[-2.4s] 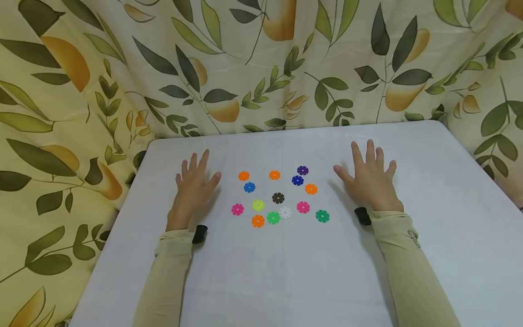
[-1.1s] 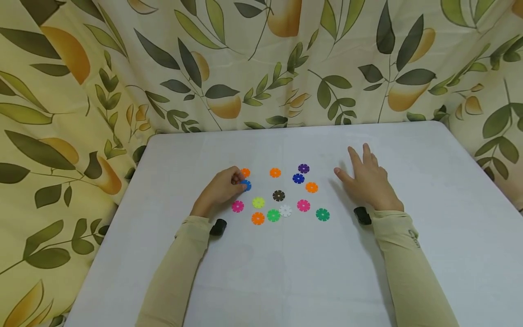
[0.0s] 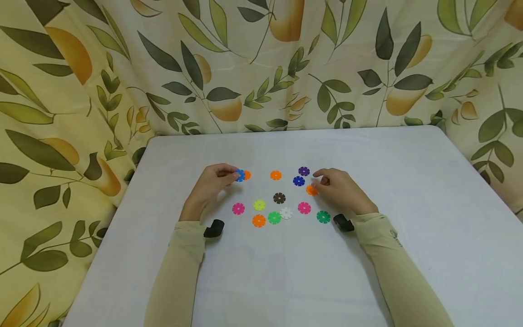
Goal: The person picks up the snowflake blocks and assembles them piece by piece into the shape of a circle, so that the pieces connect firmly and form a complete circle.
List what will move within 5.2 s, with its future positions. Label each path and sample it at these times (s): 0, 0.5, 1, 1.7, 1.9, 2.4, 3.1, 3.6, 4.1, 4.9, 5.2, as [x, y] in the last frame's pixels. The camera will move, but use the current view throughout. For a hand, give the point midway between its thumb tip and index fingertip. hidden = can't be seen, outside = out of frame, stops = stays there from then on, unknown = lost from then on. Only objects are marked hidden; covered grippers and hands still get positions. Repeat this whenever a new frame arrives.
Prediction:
light blue snowflake block: [239, 175] [245, 177] [252, 180] [266, 183] [269, 185] [275, 184] [276, 187] [277, 187] [278, 188] [276, 183] [272, 182]
orange snowflake block: [311, 190] [313, 189] [311, 184] [298, 183] [293, 184] [290, 185] [287, 187] [286, 189] [286, 190] [286, 184] [292, 182]
left hand: [248, 174] [253, 176] [260, 179] [274, 182] [278, 183] [285, 188] [286, 192] [286, 193] [288, 194] [285, 190] [281, 187]
right hand: [322, 181] [323, 189] [323, 181] [308, 180] [304, 180] [299, 180] [296, 183] [296, 186] [295, 185] [295, 181] [301, 179]

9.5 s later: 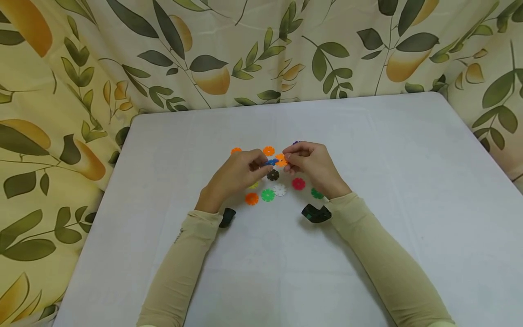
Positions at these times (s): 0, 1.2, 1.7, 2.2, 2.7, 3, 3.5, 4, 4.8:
light blue snowflake block: [272, 163] [238, 152] [226, 151] [227, 153] [227, 153] [227, 153] [229, 155] [234, 157] [243, 163]
orange snowflake block: [281, 161] [239, 143] [227, 140] [228, 142] [229, 143] [229, 143] [231, 143] [237, 147] [247, 154]
left hand: [278, 169] [245, 147] [235, 144] [235, 145] [236, 145] [236, 145] [239, 147] [244, 148] [255, 156]
right hand: [293, 155] [306, 144] [316, 138] [301, 147] [279, 147] [289, 148] [306, 145] [315, 146] [305, 147]

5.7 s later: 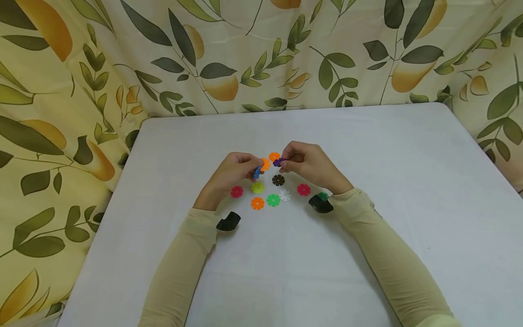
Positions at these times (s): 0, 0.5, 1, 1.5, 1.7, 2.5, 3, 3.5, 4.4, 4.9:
right hand: [293, 163] [285, 168] [286, 168] [284, 165] [286, 163] [286, 161] [284, 165] [284, 166] [286, 158] [282, 162]

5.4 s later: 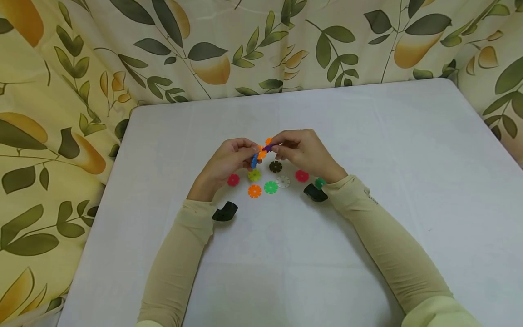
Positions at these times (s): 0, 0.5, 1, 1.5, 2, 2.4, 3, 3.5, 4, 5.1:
light blue snowflake block: [254, 161] [243, 153] [238, 147] [245, 154] [248, 158] [251, 161] [253, 165] [254, 166] [255, 167] [257, 174]
orange snowflake block: [261, 153] [247, 146] [236, 138] [247, 144] [251, 148] [255, 152] [258, 157] [259, 158] [260, 161] [259, 164]
purple snowflake block: [268, 147] [254, 138] [240, 127] [248, 134] [255, 139] [260, 143] [264, 147] [265, 149] stops
brown snowflake block: [275, 166] [275, 166] [275, 166] [275, 166] [275, 155] [278, 144] [275, 144] [273, 146] stops
left hand: [268, 151] [253, 140] [246, 130] [256, 137] [261, 142] [265, 147] [268, 151] [270, 151] [273, 150] [276, 151]
right hand: [280, 149] [284, 144] [285, 157] [285, 168] [286, 155] [287, 142] [284, 141] [282, 144] [283, 142] [279, 143]

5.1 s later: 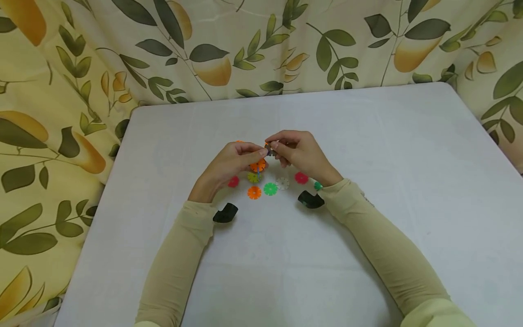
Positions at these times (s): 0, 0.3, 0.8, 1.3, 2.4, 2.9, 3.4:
light blue snowflake block: [257, 175] [259, 179] [249, 172] [236, 165] [228, 165] [239, 163] [242, 165]
orange snowflake block: [258, 165] [258, 167] [244, 162] [229, 156] [223, 156] [229, 156] [233, 157]
purple snowflake block: [265, 154] [263, 157] [247, 150] [231, 144] [226, 144] [227, 144] [233, 145]
brown snowflake block: [271, 149] [269, 152] [253, 142] [234, 135] [230, 135] [229, 135] [234, 135]
left hand: [276, 153] [275, 153] [260, 145] [240, 140] [235, 138] [234, 139] [241, 140]
right hand: [278, 145] [277, 147] [286, 138] [283, 137] [252, 144] [246, 145] [250, 145]

